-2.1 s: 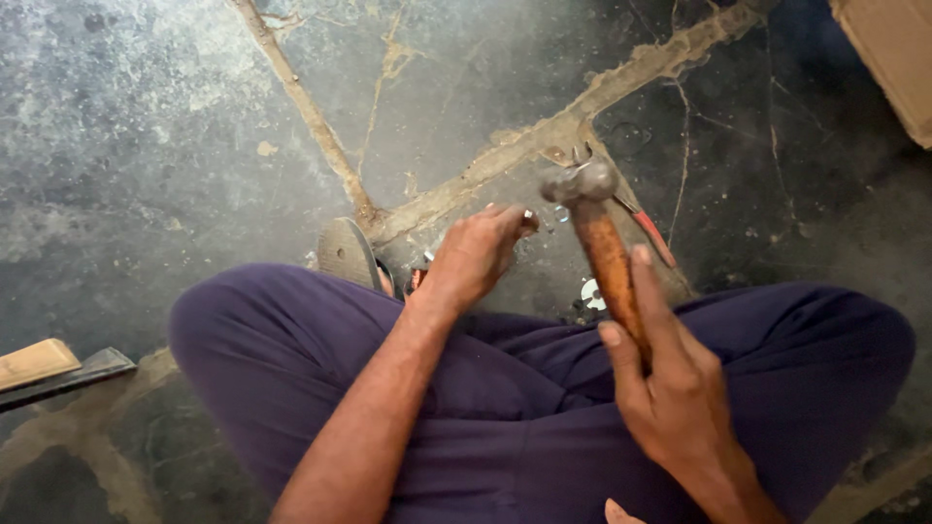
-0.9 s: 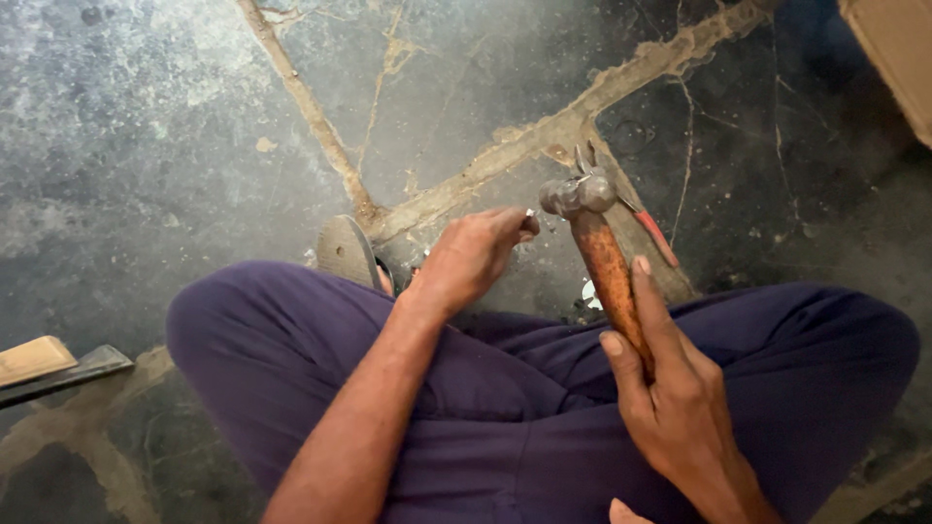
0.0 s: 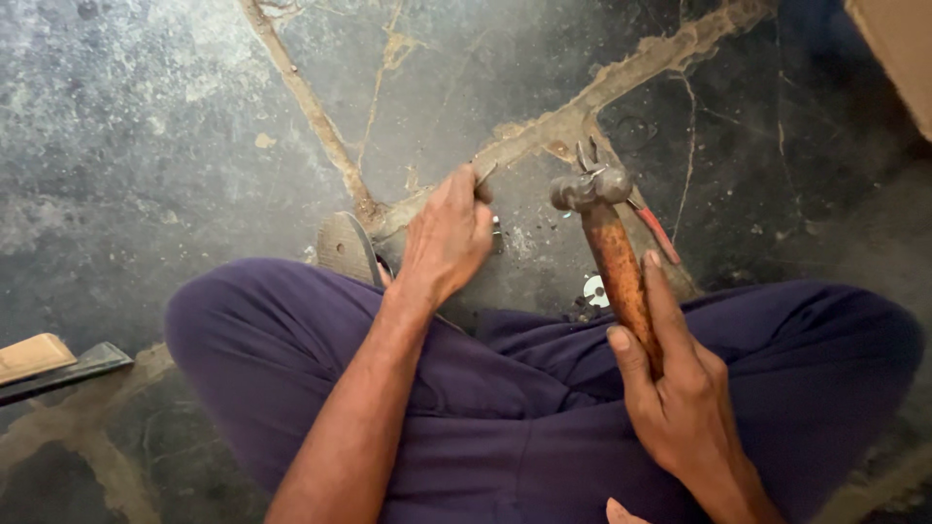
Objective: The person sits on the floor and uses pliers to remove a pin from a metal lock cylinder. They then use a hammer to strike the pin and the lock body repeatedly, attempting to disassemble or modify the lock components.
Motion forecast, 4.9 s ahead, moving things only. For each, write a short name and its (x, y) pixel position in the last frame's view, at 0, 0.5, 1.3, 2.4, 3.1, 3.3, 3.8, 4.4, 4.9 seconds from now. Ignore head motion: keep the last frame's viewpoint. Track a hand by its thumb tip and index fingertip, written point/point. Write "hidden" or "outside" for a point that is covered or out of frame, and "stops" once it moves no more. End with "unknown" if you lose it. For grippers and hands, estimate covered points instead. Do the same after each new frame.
ball-peen hammer with wooden handle: (616, 261) (661, 197) (662, 211) (655, 214) (650, 203) (606, 221) (596, 221) (605, 225) (599, 231)
thin metal pin: (484, 178) (486, 186) (514, 172) (516, 181) (512, 189) (507, 188) (494, 172) (493, 200) (492, 190)
left hand: (481, 208)/(476, 190) (507, 216)/(475, 200) (522, 175)/(522, 165) (530, 191)/(523, 182) (526, 205)/(510, 201) (525, 206)/(505, 204) (519, 193)/(503, 194) (507, 206)/(503, 199) (509, 205)/(496, 203)
right hand: (617, 327)/(658, 253) (645, 220)/(671, 167) (656, 221)/(662, 186) (650, 224)/(665, 187) (639, 244)/(671, 183) (605, 278)/(644, 196) (603, 285)/(633, 207) (609, 288)/(644, 216) (604, 294)/(633, 224)

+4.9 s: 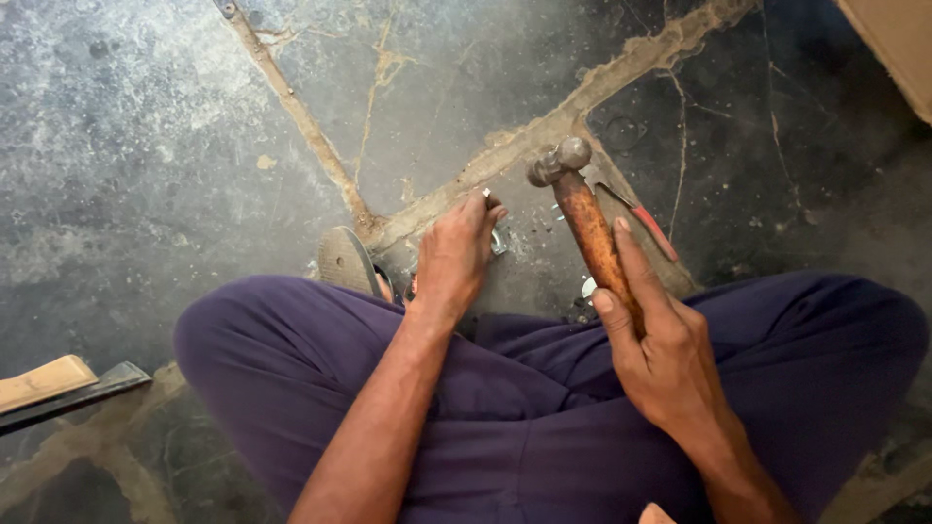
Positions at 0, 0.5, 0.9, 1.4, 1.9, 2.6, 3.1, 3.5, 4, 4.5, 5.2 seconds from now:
ball-peen hammer with wooden handle: (590, 233) (589, 233) (571, 232) (551, 231) (540, 236) (568, 224) (565, 230) (542, 230) (531, 245) (591, 204) (584, 209)
thin metal pin: (486, 196) (484, 196) (486, 196) (489, 203) (489, 206) (474, 200) stops
left hand: (504, 211)/(491, 209) (502, 210)/(487, 209) (500, 210)/(486, 209) (500, 214)/(484, 215) (494, 214)/(485, 211) (490, 212)/(475, 215) (489, 214)/(477, 216) (487, 214)/(476, 215) (483, 214)/(474, 213) (485, 209)/(475, 212) (490, 215)/(478, 216)
right hand: (598, 295)/(623, 224) (598, 296)/(621, 225) (581, 296)/(605, 218) (566, 294)/(575, 211) (558, 293)/(561, 217) (582, 283)/(600, 211) (579, 292)/(603, 212) (557, 284)/(565, 207) (552, 289)/(563, 212) (594, 260)/(620, 193) (590, 266)/(613, 200)

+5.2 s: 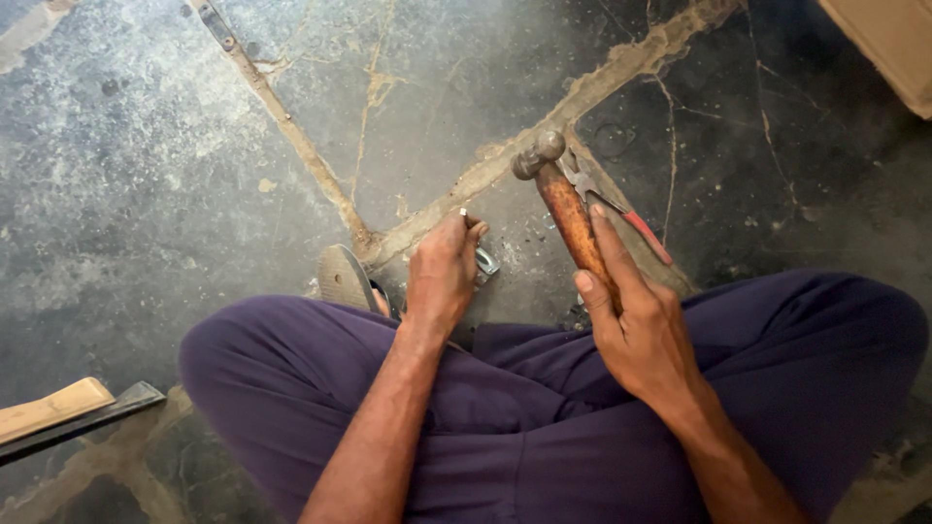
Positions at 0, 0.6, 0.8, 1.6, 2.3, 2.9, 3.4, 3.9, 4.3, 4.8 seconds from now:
ball-peen hammer with wooden handle: (571, 218) (526, 260) (539, 247) (581, 238) (566, 245) (529, 273) (545, 269) (616, 266) (593, 268) (564, 277)
thin metal pin: (463, 215) (480, 227) (481, 224) (454, 213) (473, 222) (479, 226) (483, 230) (469, 226) (482, 231) (489, 235)
left hand: (484, 226)/(472, 228) (487, 236)/(474, 235) (487, 238)/(477, 236) (478, 226)/(472, 224) (488, 234)/(475, 234) (489, 241)/(483, 234) (495, 236)/(485, 234) (491, 235)/(480, 235) (497, 238)/(481, 239) (502, 243)/(486, 242)
right hand: (580, 275)/(599, 208) (550, 312)/(556, 239) (564, 314)/(576, 236) (586, 295)/(611, 227) (575, 305)/(596, 239) (554, 329)/(561, 258) (570, 327)/(578, 256) (616, 334)/(663, 260) (596, 336)/(634, 261) (575, 333)/(600, 259)

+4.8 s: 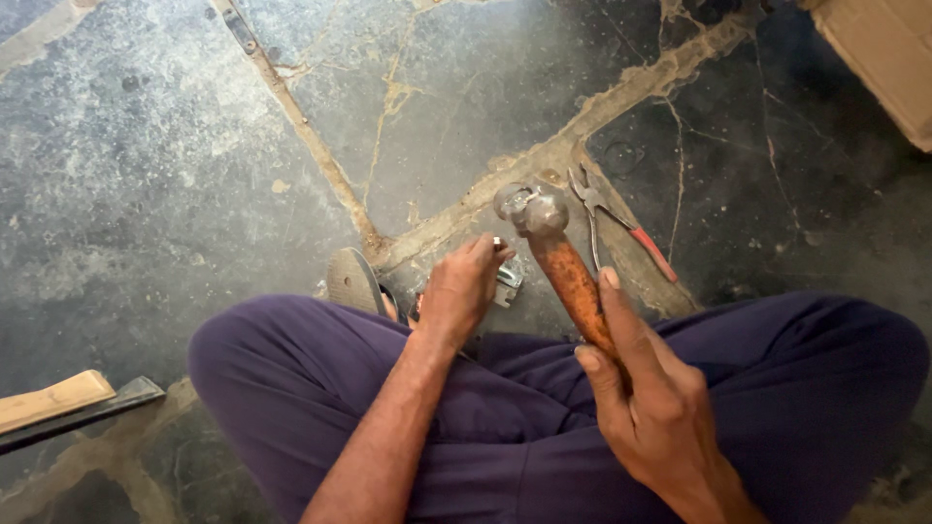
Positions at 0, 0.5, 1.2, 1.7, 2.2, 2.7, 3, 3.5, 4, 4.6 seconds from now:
ball-peen hammer with wooden handle: (575, 288) (551, 276) (620, 276) (604, 277) (597, 276) (591, 280) (584, 281) (591, 280) (593, 281) (728, 325)
right hand: (583, 344)/(612, 272) (568, 341)/(585, 269) (625, 344)/(672, 268) (609, 350)/(648, 276) (605, 347)/(643, 271) (599, 348)/(633, 273) (594, 348)/(627, 273) (599, 348)/(634, 272) (599, 348)/(635, 273) (661, 333)/(717, 266)

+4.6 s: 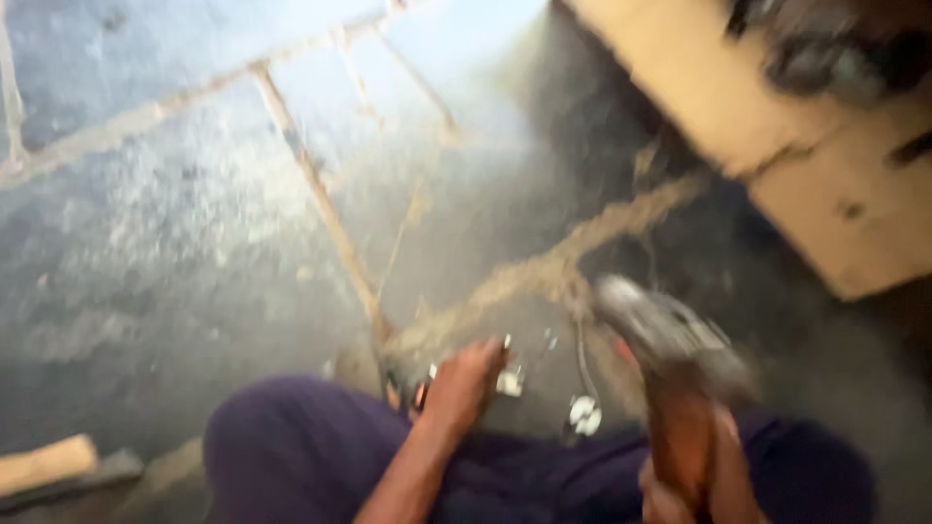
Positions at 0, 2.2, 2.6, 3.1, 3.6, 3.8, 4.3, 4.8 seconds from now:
ball-peen hammer with wooden handle: (681, 422) (576, 322) stops
thin metal pin: (507, 344) (482, 280) (496, 249) (535, 314) (651, 320) (639, 321) (615, 317) (522, 337)
square metal lock body: (510, 381) hidden (542, 330) (509, 347) (509, 347) (504, 343) (505, 333) (498, 323)
left hand: (505, 359)/(498, 354) (502, 272)/(498, 281) (493, 278)/(488, 288) (525, 328)/(518, 323) (510, 320)/(505, 290) (509, 360)/(496, 303) (508, 356)/(504, 314) (506, 351)/(488, 299)
right hand: (642, 438)/(687, 379) (530, 312)/(546, 277) (520, 320)/(540, 289) (521, 333)/(538, 291) (682, 319)/(648, 318) (678, 322)/(648, 320) (647, 314)/(618, 314) (526, 385)/(517, 348)

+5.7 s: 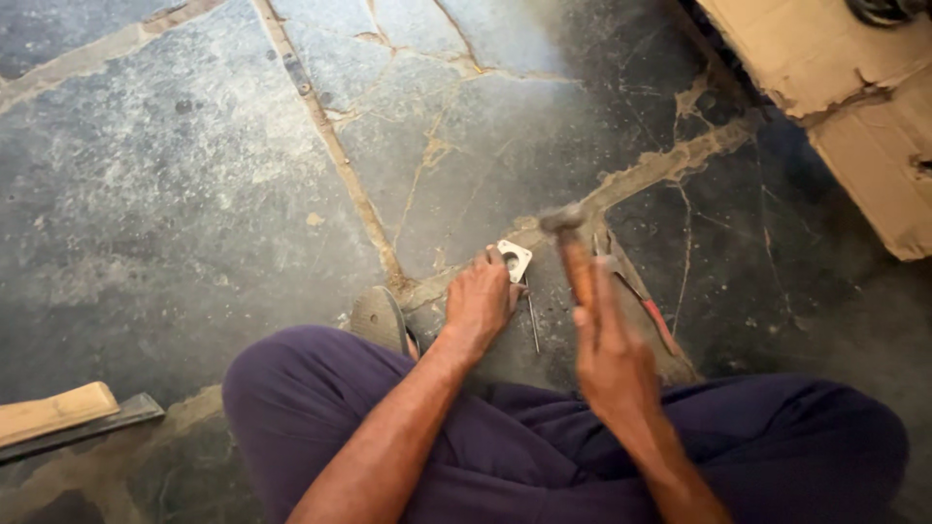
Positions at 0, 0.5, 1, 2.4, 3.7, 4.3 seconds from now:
ball-peen hammer with wooden handle: (580, 277) (563, 285) (560, 279) (564, 281) (595, 277) (612, 309)
left hand: (524, 289)/(490, 254) (525, 289)/(492, 256) (516, 291)/(487, 264) (492, 262)/(479, 255) (494, 263)/(487, 251) (508, 295)/(511, 267)
right hand: (578, 315)/(603, 263) (560, 320)/(581, 266) (564, 312)/(578, 261) (566, 311)/(576, 261) (591, 297)/(605, 255) (543, 337)/(558, 324)

